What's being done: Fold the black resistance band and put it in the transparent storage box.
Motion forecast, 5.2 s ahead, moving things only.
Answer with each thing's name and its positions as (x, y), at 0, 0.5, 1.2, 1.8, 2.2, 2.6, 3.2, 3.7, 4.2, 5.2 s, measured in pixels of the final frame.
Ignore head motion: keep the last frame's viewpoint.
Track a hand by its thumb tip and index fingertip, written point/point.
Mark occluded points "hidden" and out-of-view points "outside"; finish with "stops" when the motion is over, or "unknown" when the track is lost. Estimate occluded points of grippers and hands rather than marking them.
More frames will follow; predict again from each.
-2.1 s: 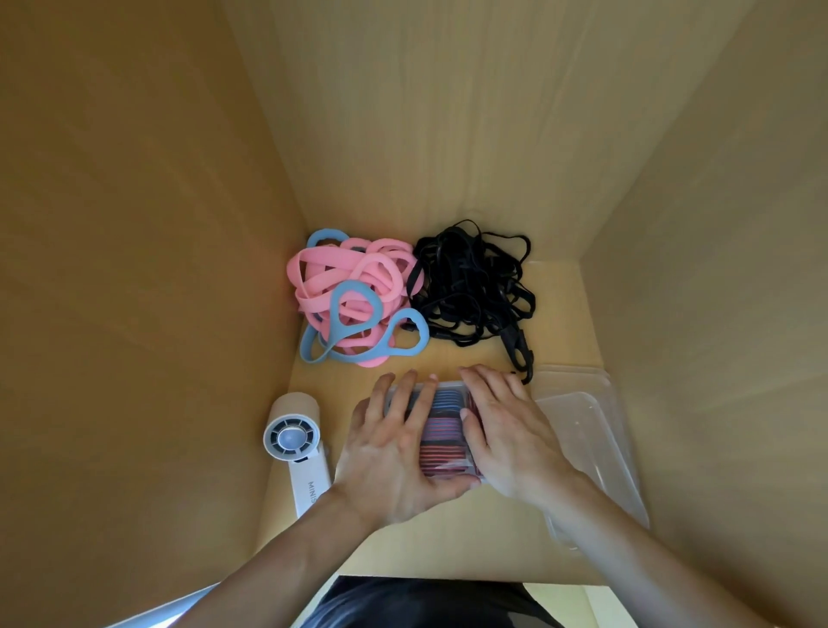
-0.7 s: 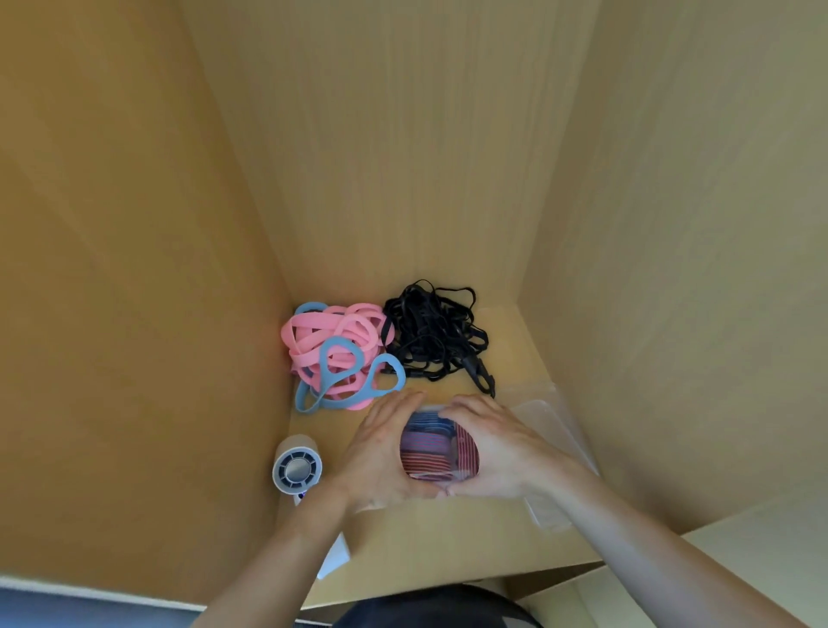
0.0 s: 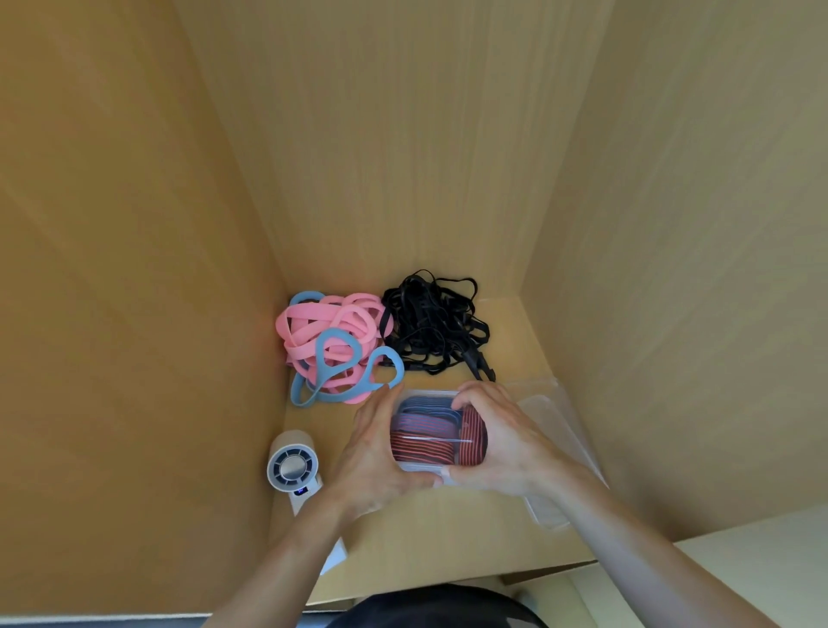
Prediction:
clear box of striped colored bands: (435, 434) (436, 431) (441, 410) (454, 409) (449, 402) (454, 395) (452, 394) (464, 365) (461, 361) (475, 345)
left hand: (443, 487)/(416, 386) (445, 472)/(412, 388) (447, 448)/(397, 362) (456, 425)/(430, 360) (456, 419)/(429, 353) (455, 419)/(428, 354) (448, 411)/(423, 356) (440, 437)/(400, 352) (422, 372)/(398, 325) (440, 345)/(448, 309)
right hand: (444, 474)/(451, 408) (446, 475)/(454, 409) (459, 442)/(474, 394) (432, 410)/(444, 384) (429, 407)/(441, 371) (439, 392)/(452, 353) (433, 388)/(452, 367) (453, 360)/(474, 342) (446, 375)/(470, 339) (481, 402)/(495, 313)

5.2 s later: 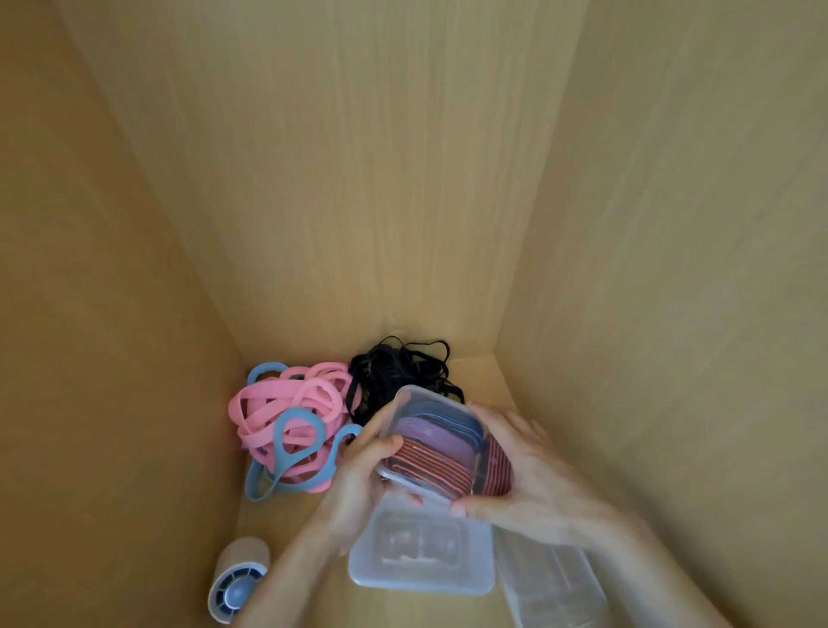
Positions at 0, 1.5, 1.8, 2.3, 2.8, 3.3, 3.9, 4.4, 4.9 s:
clear box of striped colored bands: (444, 448) (501, 363) (487, 363) (473, 369) (480, 369) (481, 378) (492, 381) stops
empty translucent storage box: (422, 544) (422, 544) (422, 544) (422, 544) (422, 544) (422, 544) (414, 539) (367, 544) (384, 510)
black resistance band with hooks: (417, 372) (417, 372) (417, 372) (417, 372) (417, 372) (417, 372) (417, 372) (411, 404) (415, 396)
left hand: (406, 444)/(415, 394) (428, 402)/(443, 396) (432, 418)/(444, 409) (417, 419)/(435, 408) (391, 449)/(410, 434) (371, 479)/(392, 464) (417, 602)/(401, 479) (391, 573)/(341, 471) (376, 490)/(377, 458)
right hand: (453, 515)/(466, 397) (476, 422)/(526, 372) (460, 413)/(505, 369) (460, 396)/(486, 359) (466, 394)/(480, 364) (475, 395)/(489, 367) (473, 454)/(461, 441) (444, 440)/(439, 418) (434, 394)/(439, 382)

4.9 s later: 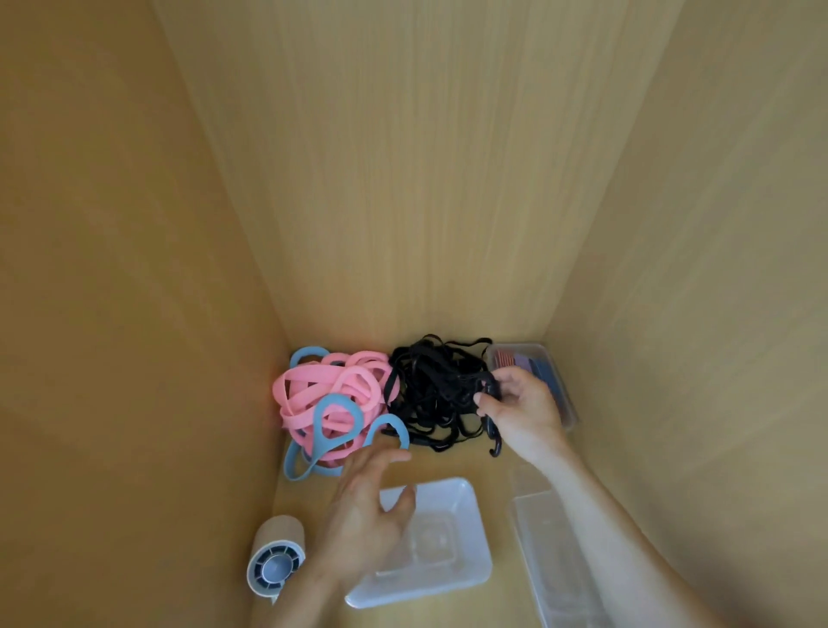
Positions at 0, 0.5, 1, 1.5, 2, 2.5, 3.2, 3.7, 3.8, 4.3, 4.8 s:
black resistance band with hooks: (467, 400) (484, 367) (501, 304) (508, 279) (490, 259) (531, 286) (535, 185) (508, 273) (510, 287) (510, 277) (512, 278)
left hand: (411, 487)/(415, 455) (434, 410)/(444, 388) (480, 296)/(481, 288) (502, 283)/(503, 258) (487, 236)/(492, 237) (502, 299)/(504, 263) (478, 308)/(486, 311) (470, 255)/(476, 257) (476, 250)/(477, 241) (496, 214)/(487, 199) (474, 233)/(460, 219)
right hand: (475, 395)/(482, 384) (493, 336)/(494, 321) (520, 243)/(519, 227) (524, 216)/(521, 187) (535, 207)/(525, 195) (577, 136)/(557, 132) outside (578, 130)/(556, 139) (555, 161)/(538, 178) (486, 243)/(489, 240) (503, 228)/(507, 232)

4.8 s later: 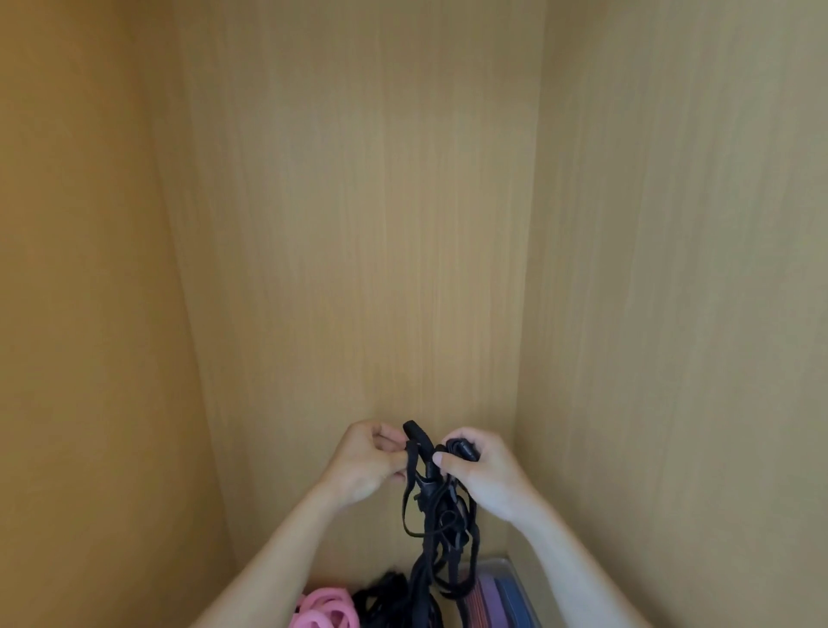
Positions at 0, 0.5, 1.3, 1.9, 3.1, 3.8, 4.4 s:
black resistance band with hooks: (441, 502) (447, 509) (454, 493) (455, 514) (446, 502) (434, 535) (444, 463)
left hand: (414, 458)/(402, 446) (378, 457)/(383, 442) (435, 545)/(440, 519) (410, 552)/(435, 538) (421, 460)/(443, 465) (320, 521)/(347, 501) (464, 459)/(458, 452)
right hand: (433, 456)/(437, 459) (454, 448)/(454, 453) (463, 432)/(457, 430) (465, 460)/(464, 455) (455, 459)/(453, 443) (489, 423)/(487, 411) (456, 365)/(450, 352)

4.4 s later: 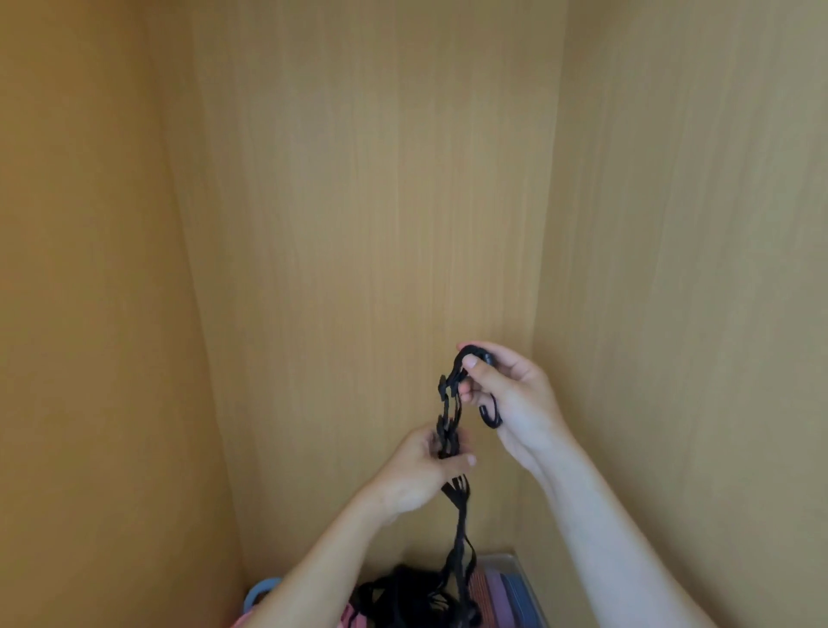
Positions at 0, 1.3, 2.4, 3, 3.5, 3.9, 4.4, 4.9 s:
black resistance band with hooks: (453, 460) (453, 386) (432, 440) (432, 473) (412, 506) (406, 524) (396, 541) (419, 545)
left hand: (473, 456)/(467, 448) (391, 532)/(375, 542) (353, 580)/(339, 587) (425, 505)/(401, 529) (414, 451)/(445, 489) (414, 444)/(456, 505) (415, 449)/(434, 513) (438, 494)/(435, 536)
right hand: (466, 361)/(461, 349) (563, 221)/(561, 214) (516, 331)/(506, 326) (487, 377)/(485, 366) (425, 445)/(418, 449) (405, 486)/(400, 488) (392, 517)/(409, 485) (431, 585)/(415, 520)

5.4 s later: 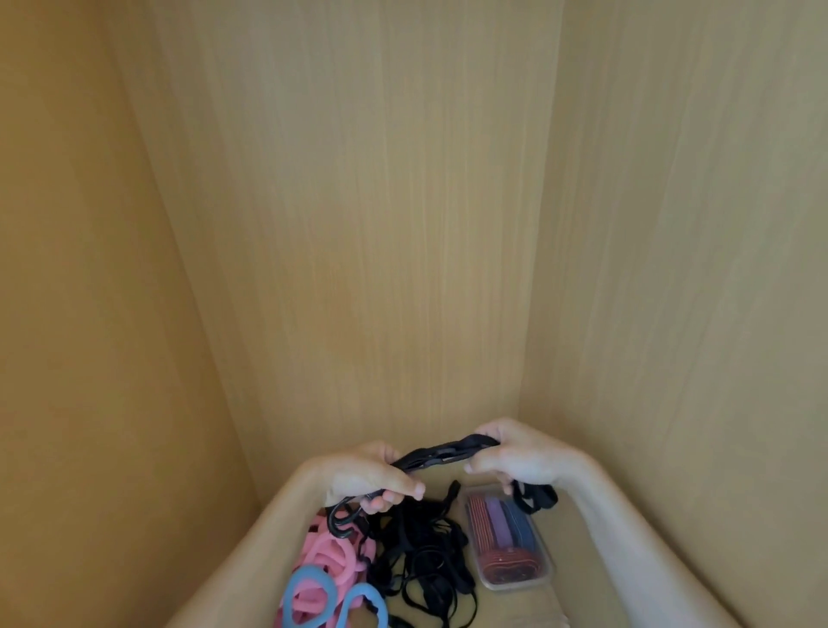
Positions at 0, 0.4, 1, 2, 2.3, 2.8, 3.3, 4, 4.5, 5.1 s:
black resistance band with hooks: (440, 454) (422, 448) (402, 443) (392, 467) (410, 461) (420, 458) (446, 495) (420, 495) (410, 509) (427, 559)
left hand: (425, 496)/(412, 495) (389, 434)/(396, 435) (387, 409)/(394, 400) (409, 395)/(409, 402) (395, 417)/(401, 407) (418, 412)/(433, 422) (427, 480)/(456, 472) (402, 496)/(413, 480) (408, 503)/(420, 497) (408, 537)/(421, 511)
right hand: (464, 467)/(464, 470) (416, 472)/(428, 491) (399, 466)/(394, 499) (442, 475)/(457, 503) (419, 474)/(380, 487) (408, 513)/(436, 523) (470, 521)/(454, 529) (418, 542)/(416, 484) (428, 537)/(417, 486) (440, 574)/(431, 544)

